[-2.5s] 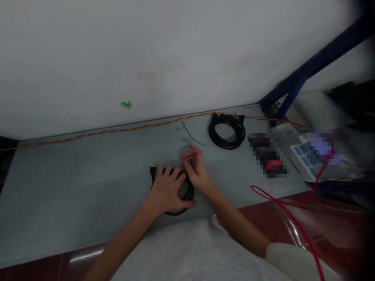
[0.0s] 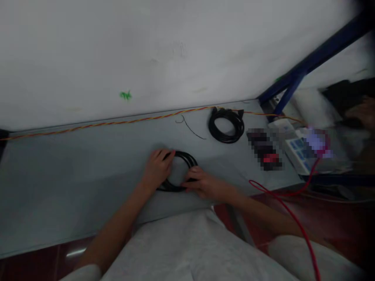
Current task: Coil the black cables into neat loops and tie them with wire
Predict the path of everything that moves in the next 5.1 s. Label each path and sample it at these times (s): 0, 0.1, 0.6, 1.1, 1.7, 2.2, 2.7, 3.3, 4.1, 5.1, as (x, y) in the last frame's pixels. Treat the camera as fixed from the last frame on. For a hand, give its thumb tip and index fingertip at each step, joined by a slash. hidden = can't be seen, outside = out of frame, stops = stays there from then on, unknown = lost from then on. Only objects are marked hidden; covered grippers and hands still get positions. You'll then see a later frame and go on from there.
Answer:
short curved black wire tie: (181, 122) (181, 122) (181, 122) (181, 122) (181, 122) (176, 130) (179, 152) (172, 156) stops
left hand: (171, 159)/(177, 152) (170, 159)/(177, 152) (173, 158)/(177, 153) (173, 158)/(176, 153) (172, 158)/(176, 156) (171, 159)/(176, 156) (172, 158)/(173, 151) (169, 159)/(172, 155) (169, 158)/(167, 158) (168, 158)/(171, 153)
right hand: (186, 189)/(179, 188) (187, 189)/(180, 189) (186, 174)/(184, 164) (192, 163)/(190, 163) (180, 136)/(177, 133) (175, 131)/(173, 134) (180, 158)/(179, 151) (178, 162)/(170, 161) (178, 163)/(170, 161) (173, 156)/(171, 153)

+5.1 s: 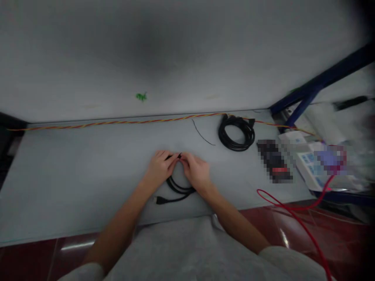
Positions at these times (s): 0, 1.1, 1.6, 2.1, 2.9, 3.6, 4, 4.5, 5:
left hand: (177, 161)/(180, 155) (177, 159)/(179, 156) (177, 159)/(179, 155) (177, 157)/(178, 154) (178, 149)/(179, 152) (176, 150)/(178, 153) (179, 156)/(178, 157) stops
right hand: (181, 159)/(179, 156) (181, 153)/(179, 149) (184, 153)/(182, 150) (182, 159)/(177, 156) (183, 159)/(177, 156) (183, 158)/(179, 156) (183, 158)/(178, 155) (183, 156)/(183, 153) (192, 168)/(186, 163)

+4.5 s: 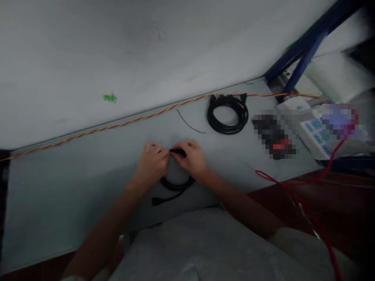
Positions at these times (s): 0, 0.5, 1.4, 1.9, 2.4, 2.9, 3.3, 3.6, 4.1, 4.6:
black cable coil: (176, 172) (175, 173) (175, 172) (176, 173) (175, 167) (173, 165) (171, 163) stops
long black wire tie: (189, 126) (189, 126) (189, 126) (189, 126) (189, 126) (183, 126) (204, 167) (186, 179) (180, 179) (174, 170)
left hand: (167, 156)/(169, 157) (168, 154)/(168, 156) (194, 183)/(192, 175) (168, 199)/(173, 188) (168, 188)/(177, 185) (168, 187)/(178, 183) (170, 184)/(177, 180) (172, 182)/(179, 178) stops
right hand: (172, 153)/(173, 150) (181, 166)/(174, 162) (200, 175)/(189, 168) (204, 174)/(189, 173) (201, 161)/(188, 164) (188, 128)/(188, 129) (211, 175)/(211, 177) (194, 186)/(192, 187) (192, 192)/(187, 188) (177, 165)/(170, 161)

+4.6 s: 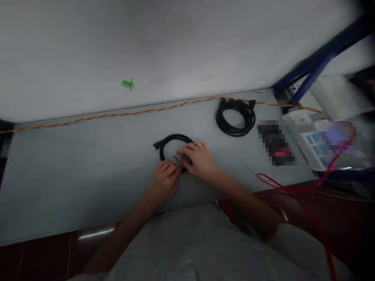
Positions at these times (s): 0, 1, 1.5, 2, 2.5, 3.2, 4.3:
long black wire tie: (178, 163) (176, 166) (180, 171) (179, 169) (180, 176) (178, 173) hidden
left hand: (176, 174)/(184, 171) (173, 171)/(177, 169) (172, 171)/(180, 170) (173, 172)/(181, 170) (173, 172)/(180, 166) (173, 176)/(182, 170) (180, 172)/(179, 169)
right hand: (182, 158)/(177, 153) (181, 161)/(176, 154) (187, 174)/(185, 172) (182, 179)/(182, 182) (184, 183)/(183, 186) (177, 160)/(178, 163) (179, 160)/(179, 161)

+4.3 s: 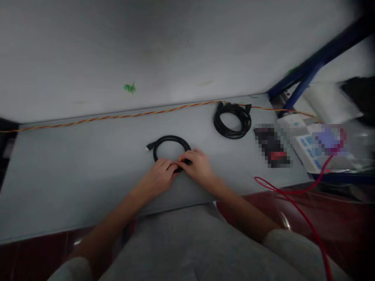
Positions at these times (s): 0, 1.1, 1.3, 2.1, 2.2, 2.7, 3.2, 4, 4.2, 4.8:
left hand: (178, 172)/(178, 170) (175, 171)/(182, 163) (179, 176)/(180, 168) (177, 180)/(181, 177) (178, 179)/(180, 178) (179, 180)/(179, 177) (177, 177)/(180, 172) (176, 175)/(178, 177) (175, 175)/(179, 176) (174, 184)/(182, 180)
right hand: (178, 161)/(178, 162) (186, 177)/(181, 170) (188, 176)/(182, 172) (186, 178)/(184, 176) (189, 178)/(183, 177) (191, 177)/(184, 180) (192, 173)/(186, 179) (192, 174)/(186, 178) (190, 175)/(184, 175) (188, 171)/(180, 166)

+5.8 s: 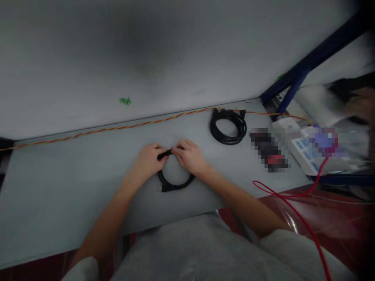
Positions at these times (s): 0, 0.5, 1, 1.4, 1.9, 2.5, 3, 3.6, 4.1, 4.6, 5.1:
left hand: (167, 157)/(169, 152) (168, 156)/(172, 152) (167, 150)/(170, 151) (169, 156)/(170, 152) (168, 157)/(170, 156) (168, 157)/(169, 152) (167, 158)/(169, 154) (164, 163)/(171, 162) (165, 155)/(166, 154) (165, 155)/(165, 154) (165, 158)/(168, 156)

